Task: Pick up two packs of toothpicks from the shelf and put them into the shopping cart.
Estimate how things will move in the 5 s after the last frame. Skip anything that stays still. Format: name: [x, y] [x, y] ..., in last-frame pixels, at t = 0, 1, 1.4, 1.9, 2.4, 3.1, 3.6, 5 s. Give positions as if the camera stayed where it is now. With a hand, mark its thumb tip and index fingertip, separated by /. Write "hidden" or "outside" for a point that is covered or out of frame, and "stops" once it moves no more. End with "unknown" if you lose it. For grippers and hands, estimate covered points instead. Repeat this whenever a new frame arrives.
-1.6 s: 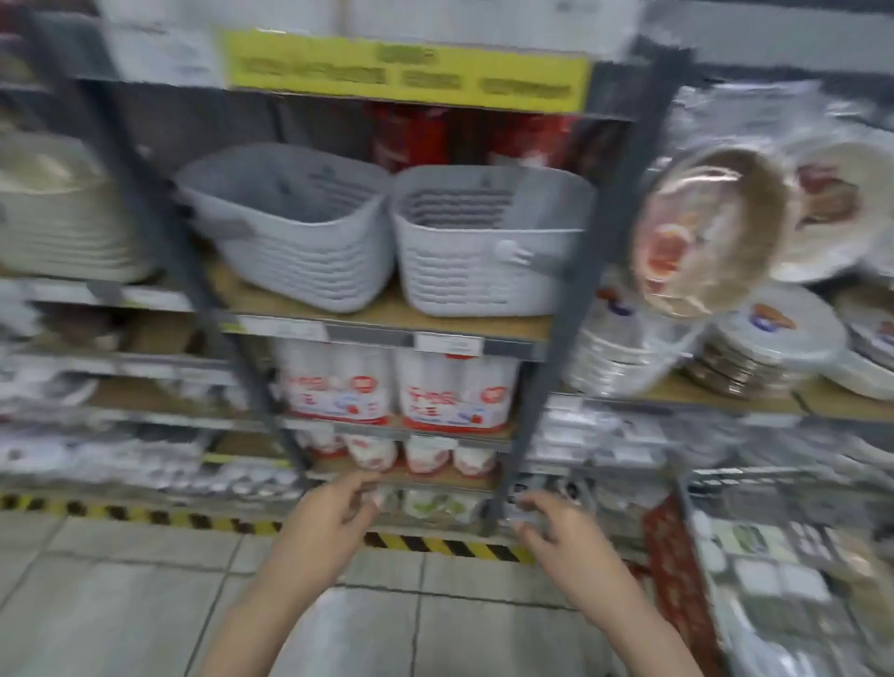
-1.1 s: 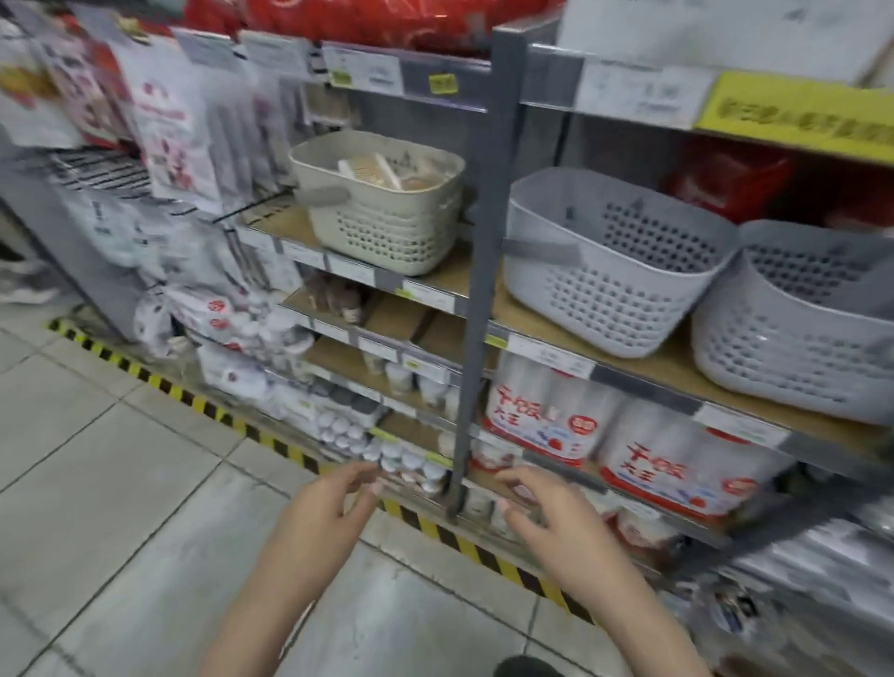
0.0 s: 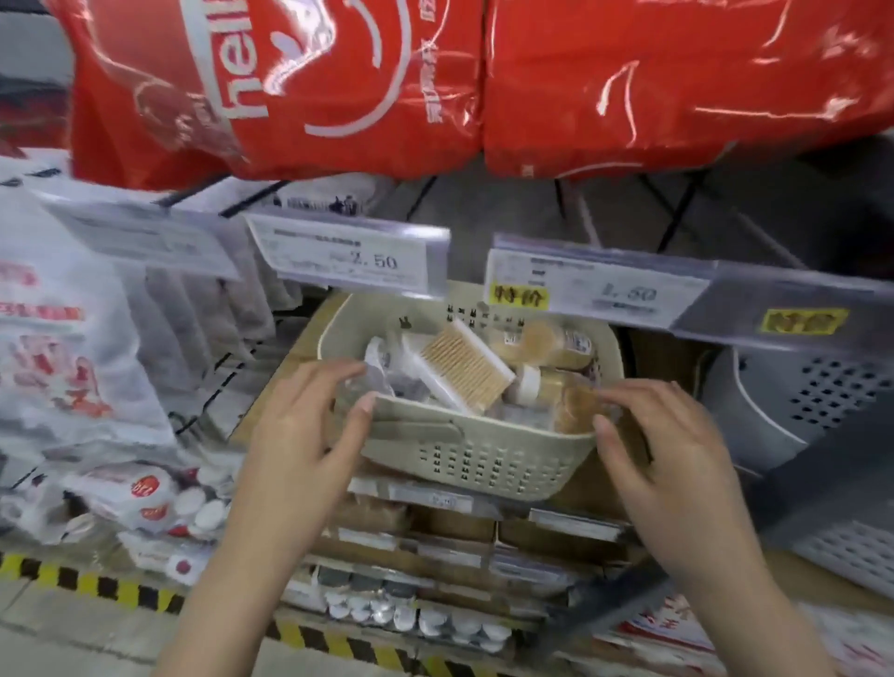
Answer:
clear pack of toothpicks: [462, 367] [467, 365] [411, 322] [337, 319] [316, 325] [532, 456] outside outside
clear pack of toothpicks: hidden hidden [423, 350] [420, 352] [427, 322] [704, 530] hidden outside
left hand: [372, 396]/[374, 363] [476, 363]/[455, 318] [410, 294]/[393, 279] [340, 287]/[331, 259] [307, 299]/[306, 270] [531, 466]/[540, 410] outside outside
right hand: [597, 421]/[585, 401] [531, 392]/[534, 353] [499, 371]/[510, 340] [412, 371]/[415, 317] [458, 329]/[444, 297] [769, 593]/[780, 556] unknown

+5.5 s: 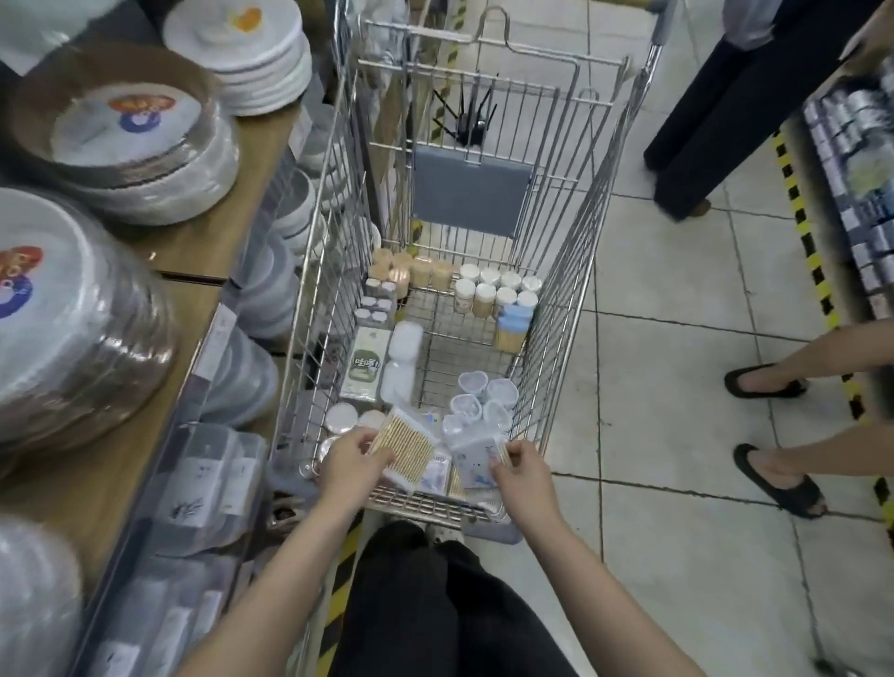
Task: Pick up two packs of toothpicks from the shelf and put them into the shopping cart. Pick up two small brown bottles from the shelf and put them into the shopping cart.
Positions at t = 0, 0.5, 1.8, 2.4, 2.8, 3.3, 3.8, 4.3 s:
clear pack of toothpicks: [405, 447] [427, 459] [425, 463] [422, 469] [422, 469] hidden hidden hidden
clear pack of toothpicks: [478, 458] [472, 473] [474, 476] [473, 481] [473, 481] hidden hidden hidden
left hand: [390, 453]/[393, 442] [413, 466]/[413, 464] [409, 467]/[414, 473] [386, 438]/[389, 437] [321, 455]/[329, 424] outside unknown
right hand: [492, 458]/[494, 452] [487, 488]/[490, 478] [471, 483]/[486, 488] [481, 481]/[482, 466] [483, 470]/[477, 446] outside/[425, 659] outside unknown

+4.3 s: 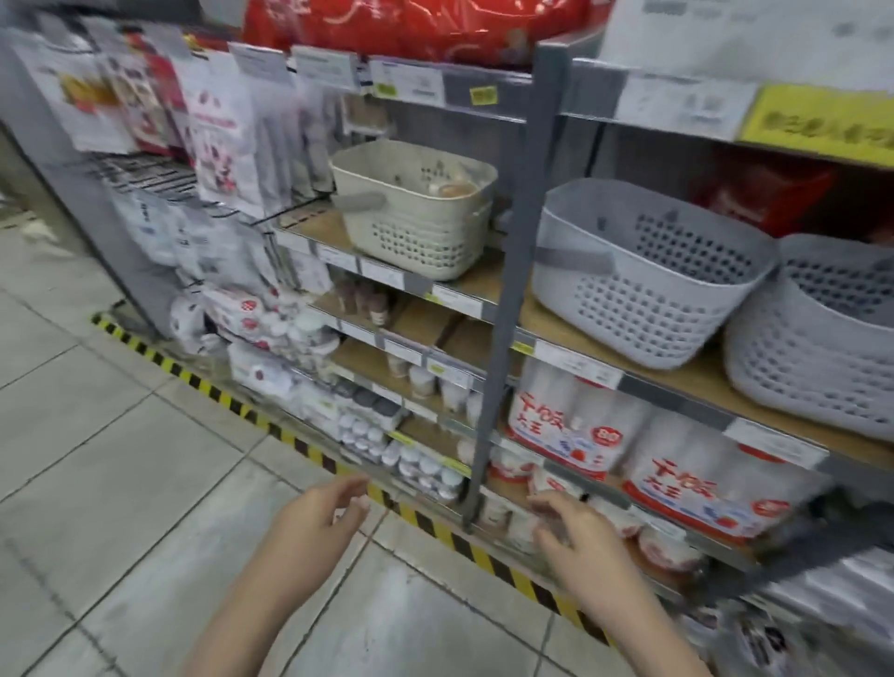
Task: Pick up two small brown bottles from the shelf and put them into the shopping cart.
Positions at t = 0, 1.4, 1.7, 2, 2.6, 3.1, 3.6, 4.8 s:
small brown toothpick bottle: hidden [416, 169] [448, 195] [449, 197] [413, 161] [371, 132] [485, 208] outside
small brown toothpick bottle: hidden [439, 168] [456, 178] [456, 177] [449, 160] [410, 156] [515, 248] outside
left hand: [368, 489]/[371, 469] [418, 157]/[428, 151] [434, 206]/[451, 194] [435, 207]/[449, 189] [410, 172]/[421, 148] [373, 151]/[385, 111] [468, 227]/[502, 187] outside
right hand: [529, 513]/[516, 496] [445, 163]/[454, 147] [445, 192]/[455, 167] [452, 188]/[450, 169] [440, 179]/[448, 145] [396, 172]/[420, 137] [485, 252]/[540, 237] outside

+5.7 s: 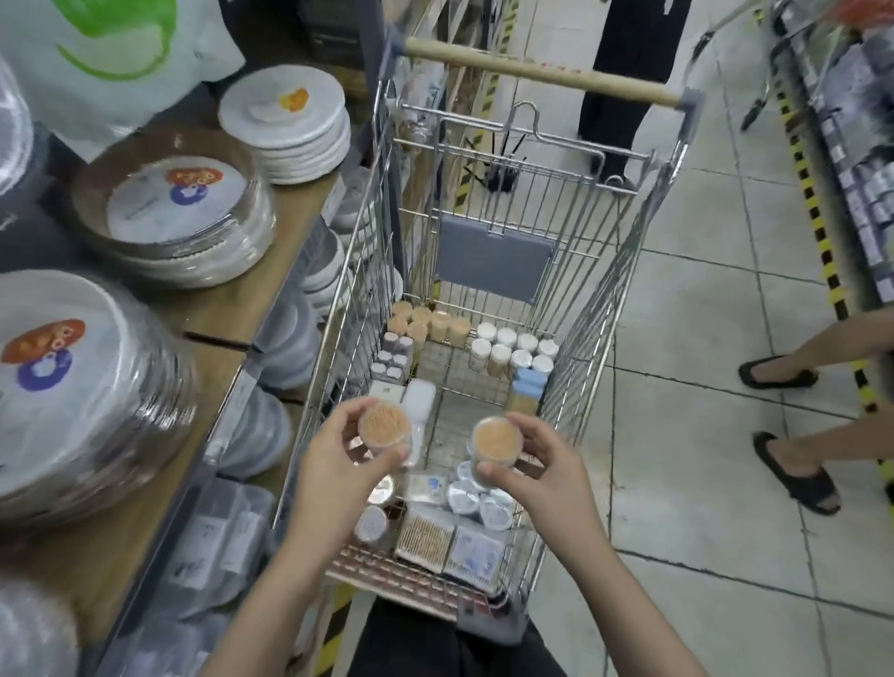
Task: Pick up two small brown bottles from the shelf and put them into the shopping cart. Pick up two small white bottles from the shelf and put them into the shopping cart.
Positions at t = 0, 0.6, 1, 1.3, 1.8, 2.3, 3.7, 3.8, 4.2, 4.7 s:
small brown toothpick bottle: [384, 429] [425, 331] [431, 331] [434, 333] [436, 330] [437, 334] [439, 337] [439, 337] [439, 337] hidden
small brown toothpick bottle: [496, 444] [456, 347] [450, 346] [452, 339] [454, 340] [456, 343] [458, 341] [458, 341] [458, 341] hidden
left hand: [411, 447]/[388, 401] [436, 344]/[428, 323] [438, 337]/[434, 329] [437, 341]/[435, 325] [436, 341]/[433, 318] [435, 344]/[434, 325] [422, 373]/[420, 351] [420, 405]/[415, 382] [389, 651]/[375, 608] unknown
right hand: [473, 467]/[495, 416] [442, 352]/[458, 332] [439, 348]/[452, 336] [445, 342]/[453, 331] [444, 341]/[455, 332] [447, 344]/[463, 337] [504, 397]/[498, 378] [516, 419]/[508, 400] [514, 602]/[483, 567] outside

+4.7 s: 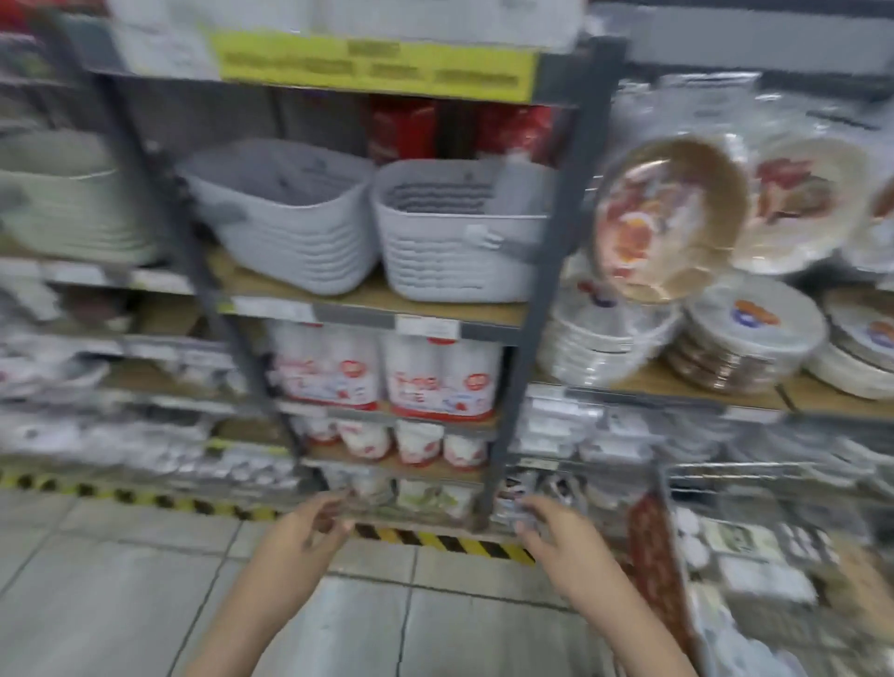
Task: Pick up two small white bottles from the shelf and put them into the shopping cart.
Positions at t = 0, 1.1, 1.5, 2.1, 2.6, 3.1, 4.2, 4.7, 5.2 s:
white-capped toothpick bottle: hidden [89, 179] [89, 179] [89, 179] [89, 179] [89, 179] [92, 176] outside outside
white-capped toothpick bottle: hidden [97, 171] [97, 171] [97, 171] [118, 184] [127, 192] [92, 133] [68, 123] [16, 143]
left hand: [352, 514]/[353, 493] outside outside [6, 155]/[27, 145] [54, 189]/[78, 181] [76, 183]/[95, 179] [98, 197]/[134, 180] [22, 149]/[23, 122] outside
right hand: [512, 515]/[504, 492] [39, 271]/[28, 260] [31, 176]/[24, 169] [84, 167]/[97, 154] [101, 183]/[122, 162] [108, 194]/[136, 190] [74, 137]/[83, 116] [54, 127]/[59, 101] outside/[25, 123]

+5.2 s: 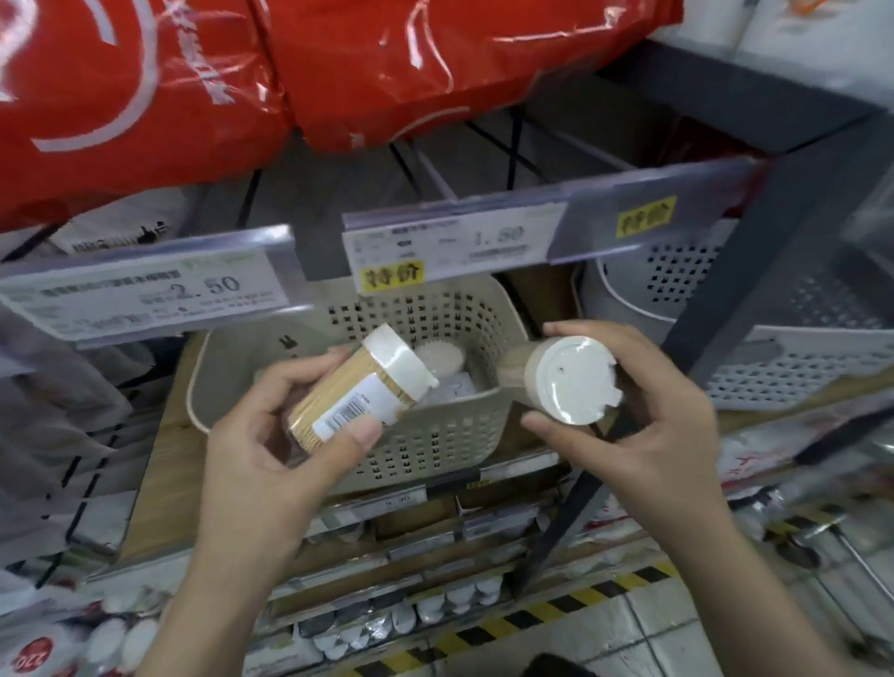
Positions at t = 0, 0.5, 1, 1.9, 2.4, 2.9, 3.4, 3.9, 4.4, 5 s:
white-capped toothpick bottle: [360, 392] outside outside outside outside outside outside outside outside outside
white-capped toothpick bottle: [563, 378] outside outside outside outside outside outside outside outside outside
left hand: [375, 444]/[364, 369] outside outside outside outside outside outside outside outside outside
right hand: [527, 409]/[549, 333] outside outside outside outside outside outside outside outside outside

